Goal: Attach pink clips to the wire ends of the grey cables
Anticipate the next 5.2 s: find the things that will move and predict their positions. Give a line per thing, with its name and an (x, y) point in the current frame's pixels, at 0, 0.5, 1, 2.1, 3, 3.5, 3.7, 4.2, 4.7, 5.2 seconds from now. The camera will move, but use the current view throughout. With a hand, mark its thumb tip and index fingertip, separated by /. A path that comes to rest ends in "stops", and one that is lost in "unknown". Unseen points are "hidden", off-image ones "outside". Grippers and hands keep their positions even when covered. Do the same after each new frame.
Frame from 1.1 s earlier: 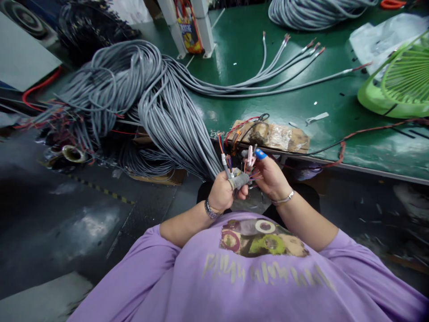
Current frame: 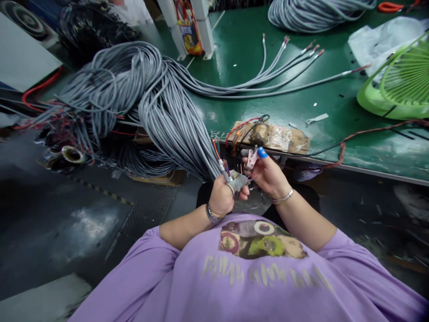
left hand: (248, 177)/(242, 183) (250, 173)/(245, 182) (250, 181)/(244, 188) (251, 186)/(248, 189) (245, 176)/(242, 182) (250, 175)/(246, 181) (251, 175)/(247, 181) stops
right hand: (262, 143)/(250, 156) (261, 142)/(247, 153) (256, 165)/(249, 175) (245, 178)/(250, 181) (267, 152)/(255, 165) (259, 142)/(249, 155) (261, 142)/(249, 155) (260, 146)/(250, 158) (261, 145)/(249, 160) (263, 144)/(246, 158)

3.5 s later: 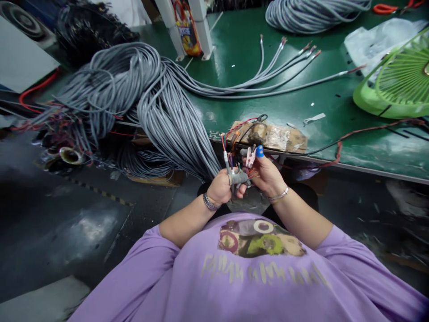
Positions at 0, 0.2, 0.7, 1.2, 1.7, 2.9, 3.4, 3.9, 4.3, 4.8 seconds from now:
left hand: (248, 174)/(245, 180) (250, 174)/(246, 180) (249, 175)/(245, 181) (251, 172)/(246, 181) (252, 174)/(246, 181) (249, 173)/(246, 179) (246, 182)/(244, 189) (248, 180)/(244, 184) (252, 187)/(247, 188) (242, 176)/(241, 183)
right hand: (258, 142)/(248, 154) (260, 142)/(248, 155) (258, 145)/(249, 157) (260, 144)/(248, 160) (262, 143)/(245, 157) (262, 144)/(244, 158) (253, 173)/(246, 177) (247, 181)/(246, 175) (242, 177)/(246, 180) (243, 174)/(249, 179)

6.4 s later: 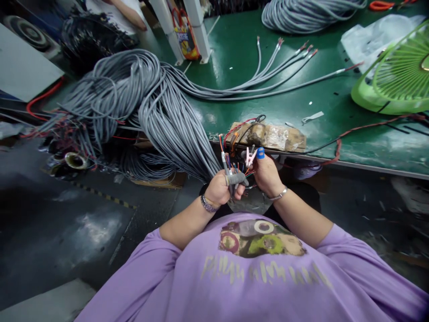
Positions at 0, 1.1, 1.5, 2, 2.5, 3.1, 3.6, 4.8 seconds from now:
right hand: (260, 147)/(248, 160) (256, 147)/(247, 157) (258, 143)/(246, 153) (251, 166)/(248, 173) (250, 175)/(248, 176) (247, 171)/(252, 176) (260, 141)/(247, 156) (258, 143)/(242, 158)

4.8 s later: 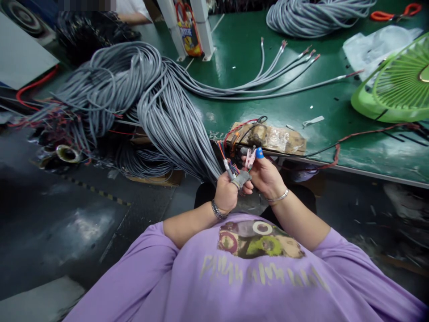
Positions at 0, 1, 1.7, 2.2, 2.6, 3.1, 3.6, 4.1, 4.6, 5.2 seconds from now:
left hand: (249, 172)/(247, 177) (246, 172)/(243, 175) (248, 175)/(243, 175) (244, 178)/(242, 183) (241, 174)/(246, 177) (241, 174)/(244, 177) (248, 185)/(247, 175) (245, 185)/(246, 173) (252, 191)/(245, 192) (240, 177)/(237, 183)
right hand: (259, 144)/(242, 159) (260, 149)/(251, 160) (260, 142)/(247, 156) (264, 148)/(252, 159) (261, 164)/(259, 168) (262, 167)/(261, 170) (253, 178)/(253, 176) (244, 180)/(244, 178) (243, 181)/(247, 180) (240, 179)/(243, 175)

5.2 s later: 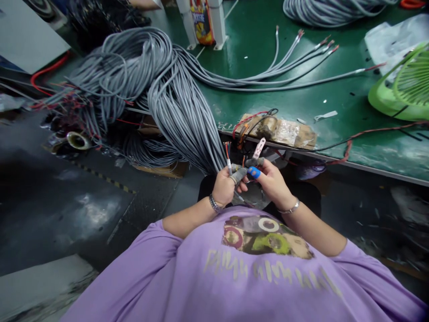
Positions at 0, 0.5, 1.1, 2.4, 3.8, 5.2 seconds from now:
left hand: (248, 168)/(244, 174) (251, 173)/(245, 178) (250, 169)/(244, 176) (247, 171)/(241, 176) (256, 173)/(247, 178) (257, 169)/(250, 175)
right hand: (248, 170)/(250, 167) (248, 166)/(251, 169) (249, 167)/(253, 170) (266, 156)/(260, 163) (276, 134)/(254, 147) (269, 137)/(256, 150)

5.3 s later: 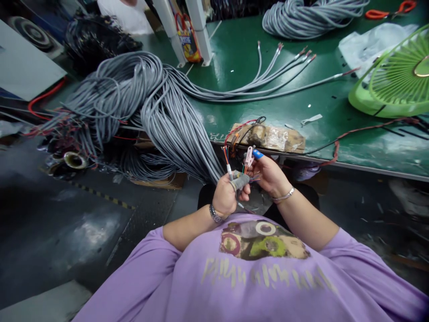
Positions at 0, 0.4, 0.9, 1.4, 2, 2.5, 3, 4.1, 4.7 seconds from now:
left hand: (250, 175)/(244, 182) (251, 172)/(245, 180) (250, 173)/(245, 182) (249, 177)/(245, 184) (247, 172)/(244, 180) (248, 181)/(244, 185) (254, 183)/(249, 190) (247, 181)/(246, 189) (240, 173)/(240, 180)
right hand: (255, 147)/(248, 157) (259, 146)/(248, 159) (258, 144)/(247, 157) (264, 144)/(249, 155) (256, 143)/(248, 154) (259, 159)/(248, 171) (250, 175)/(249, 177) (243, 177)/(247, 177) (246, 176)/(248, 175)

